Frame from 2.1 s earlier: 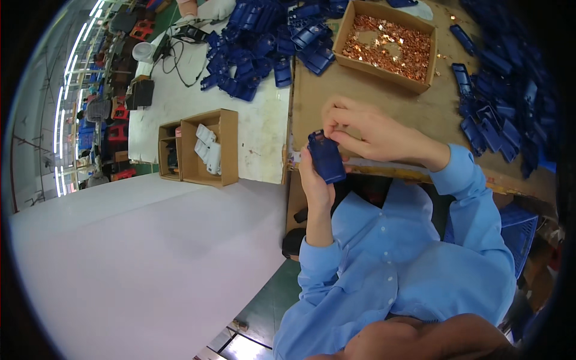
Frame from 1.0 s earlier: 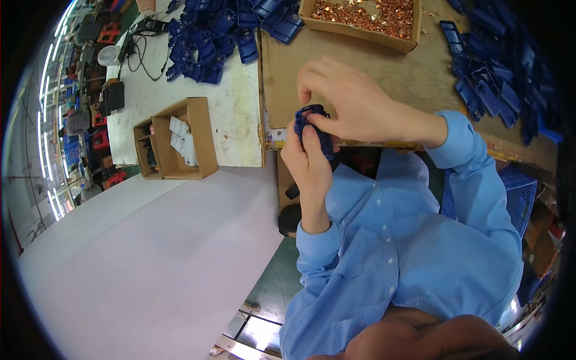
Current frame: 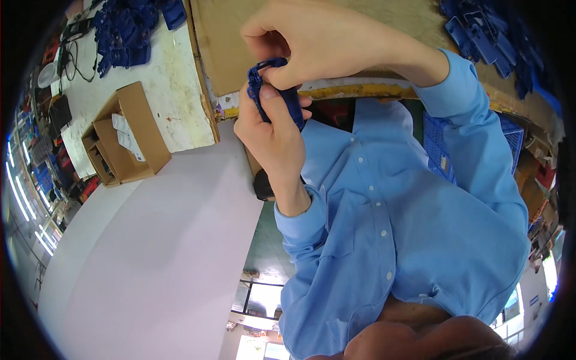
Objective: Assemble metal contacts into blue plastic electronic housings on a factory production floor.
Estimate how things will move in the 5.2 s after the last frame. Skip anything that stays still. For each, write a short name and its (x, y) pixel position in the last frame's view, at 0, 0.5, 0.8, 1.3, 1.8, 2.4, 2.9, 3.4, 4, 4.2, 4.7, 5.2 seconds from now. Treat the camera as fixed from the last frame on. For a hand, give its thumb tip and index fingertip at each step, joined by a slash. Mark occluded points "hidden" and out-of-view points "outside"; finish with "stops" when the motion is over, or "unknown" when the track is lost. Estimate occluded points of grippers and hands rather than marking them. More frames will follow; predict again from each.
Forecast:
blue plastic housing: (277, 92) (277, 89) (275, 90) (279, 90) (281, 86) (262, 87) (253, 94) (161, 60) (116, 36) hidden hidden hidden
blue plastic housing: hidden hidden hidden hidden hidden hidden hidden hidden outside outside (280, 109) (280, 114)
left hand: (266, 81)/(276, 70) (266, 78)/(277, 69) (260, 78)/(275, 66) (274, 80)/(278, 66) (281, 78)/(284, 62) (259, 77)/(265, 71) (251, 86)/(253, 81) (152, 54)/(166, 58) (129, 24)/(91, 41) (303, 12)/outside (292, 116)/(290, 102) (292, 121)/(278, 99)
right hand: (274, 74)/(284, 54) (276, 75)/(289, 54) (279, 68)/(286, 57) (283, 71)/(285, 52) (289, 70)/(290, 49) (272, 71)/(266, 53) (257, 83)/(251, 64) (397, 1)/outside unknown

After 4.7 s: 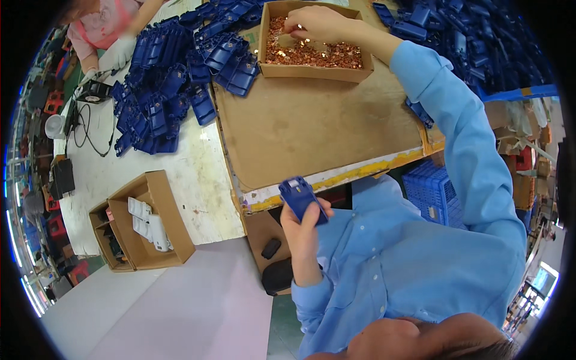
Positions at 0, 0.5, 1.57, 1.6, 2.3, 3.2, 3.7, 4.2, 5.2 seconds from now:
blue plastic housing: (302, 200) (301, 206) (339, 186) (343, 188) (373, 220) (378, 223) (384, 223) (373, 214) (167, 97)
left hand: (314, 204)/(309, 194) (314, 208)/(297, 193) (355, 185)/(324, 155) (360, 187)/(330, 157) (376, 217)/(351, 184) (372, 214)/(367, 195) (379, 214)/(374, 195) (363, 201)/(358, 183) (182, 84)/(155, 86)
right hand: (294, 33)/(292, 31) (295, 43)/(294, 41) (360, 171)/(361, 164) (359, 176)/(360, 170) (374, 203)/(381, 193) (380, 212)/(385, 199) (391, 214)/(392, 198) (376, 198)/(379, 184) (416, 122)/(420, 115)

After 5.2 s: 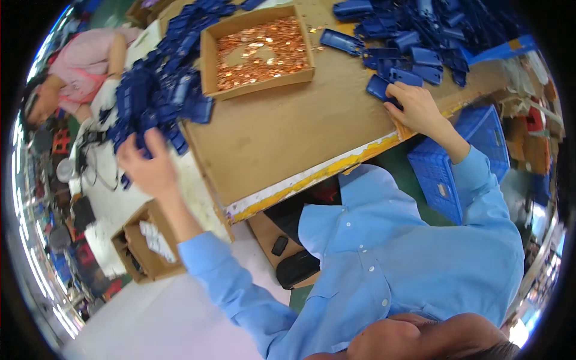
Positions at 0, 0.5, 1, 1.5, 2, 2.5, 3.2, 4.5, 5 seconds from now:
blue plastic housing: (383, 91) (318, 188) (295, 213) (286, 218) (285, 217) (280, 219) (307, 205) (314, 213) (319, 209)
left hand: (151, 129)/(133, 135) (289, 185)/(313, 168) (302, 218)/(295, 201) (292, 220)/(288, 204) (291, 219)/(286, 203) (280, 223)/(278, 205) (312, 201)/(303, 182) (310, 205)/(315, 192) (316, 201)/(320, 191)
right hand: (389, 104)/(392, 95) (345, 190)/(348, 191) (244, 45)/(261, 35) (248, 43)/(246, 42) (254, 44)/(248, 39) (227, 55)/(230, 48) (326, 168)/(325, 167) (315, 200)/(318, 188) (324, 196)/(328, 183)

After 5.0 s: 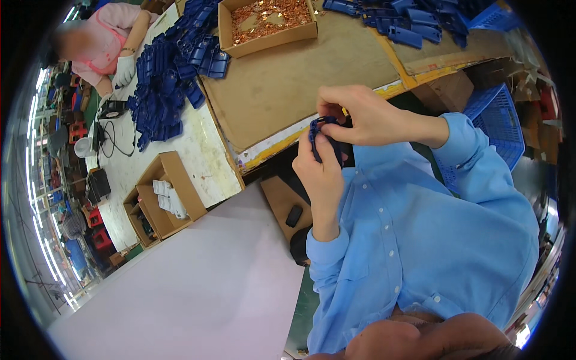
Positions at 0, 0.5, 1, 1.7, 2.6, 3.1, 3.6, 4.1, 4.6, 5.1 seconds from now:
blue plastic housing: (326, 140) (329, 141) (261, 128) (148, 114) hidden hidden hidden hidden hidden hidden
blue plastic housing: (342, 6) (342, 6) (342, 6) outside (283, 147) (284, 143) (290, 129) (316, 141) (323, 150) (333, 144)
left hand: (322, 131)/(326, 127) (328, 134)/(329, 126) (258, 137)/(247, 133) (157, 105)/(149, 111) (291, 149)/(281, 140) (293, 144)/(274, 134) (307, 125)/(277, 108) (329, 138)/(293, 123) (315, 151)/(301, 136) (324, 138)/(317, 131)
right hand: (329, 127)/(333, 112) (335, 132)/(334, 116) (317, 97)/(312, 79) (345, 9)/outside (257, 21)/(255, 18) (250, 24)/(251, 20) (298, 114)/(297, 107) (313, 128)/(309, 109) (323, 143)/(319, 127) (337, 133)/(332, 121)

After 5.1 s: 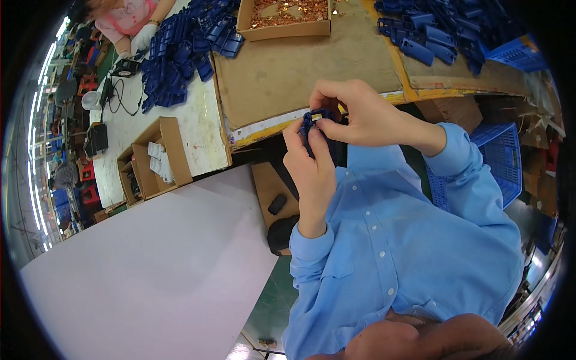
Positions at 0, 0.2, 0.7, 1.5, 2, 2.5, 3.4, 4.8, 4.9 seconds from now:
blue plastic housing: (320, 134) (323, 136) (321, 133) (318, 127) (170, 101) hidden hidden hidden hidden
left hand: (313, 127)/(308, 120) (316, 128)/(311, 122) (316, 125)/(312, 120) (319, 127)/(306, 115) (170, 100)/(162, 104) (159, 87)/(148, 93) (431, 73)/(430, 41) (423, 62)/(408, 30) (420, 64)/(407, 29)
right hand: (324, 124)/(322, 112) (325, 125)/(326, 113) (329, 124)/(329, 110) (324, 121)/(323, 105) (440, 47)/(468, 38) (433, 49)/(460, 42) (443, 50)/(462, 46) stops

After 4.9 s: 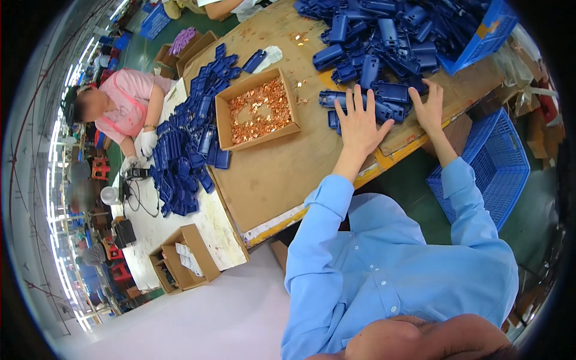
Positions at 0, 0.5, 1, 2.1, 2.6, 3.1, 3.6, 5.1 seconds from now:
blue plastic housing: hidden (356, 135) (299, 208) (269, 228) (263, 230) (271, 230) (289, 220) (296, 224)
left hand: (390, 122)/(368, 92) (367, 148)/(354, 126) (291, 207)/(300, 194) (269, 231)/(257, 224) (256, 231)/(248, 224) (261, 222)/(257, 213) (289, 219)/(279, 202) (294, 218)/(288, 201)
right hand: (412, 89)/(425, 79) (297, 81)/(295, 75) (275, 97)/(274, 96) (315, 173)/(314, 170) (314, 160)/(314, 158) (313, 188)/(312, 184) (292, 218)/(290, 216) (298, 214)/(295, 204)

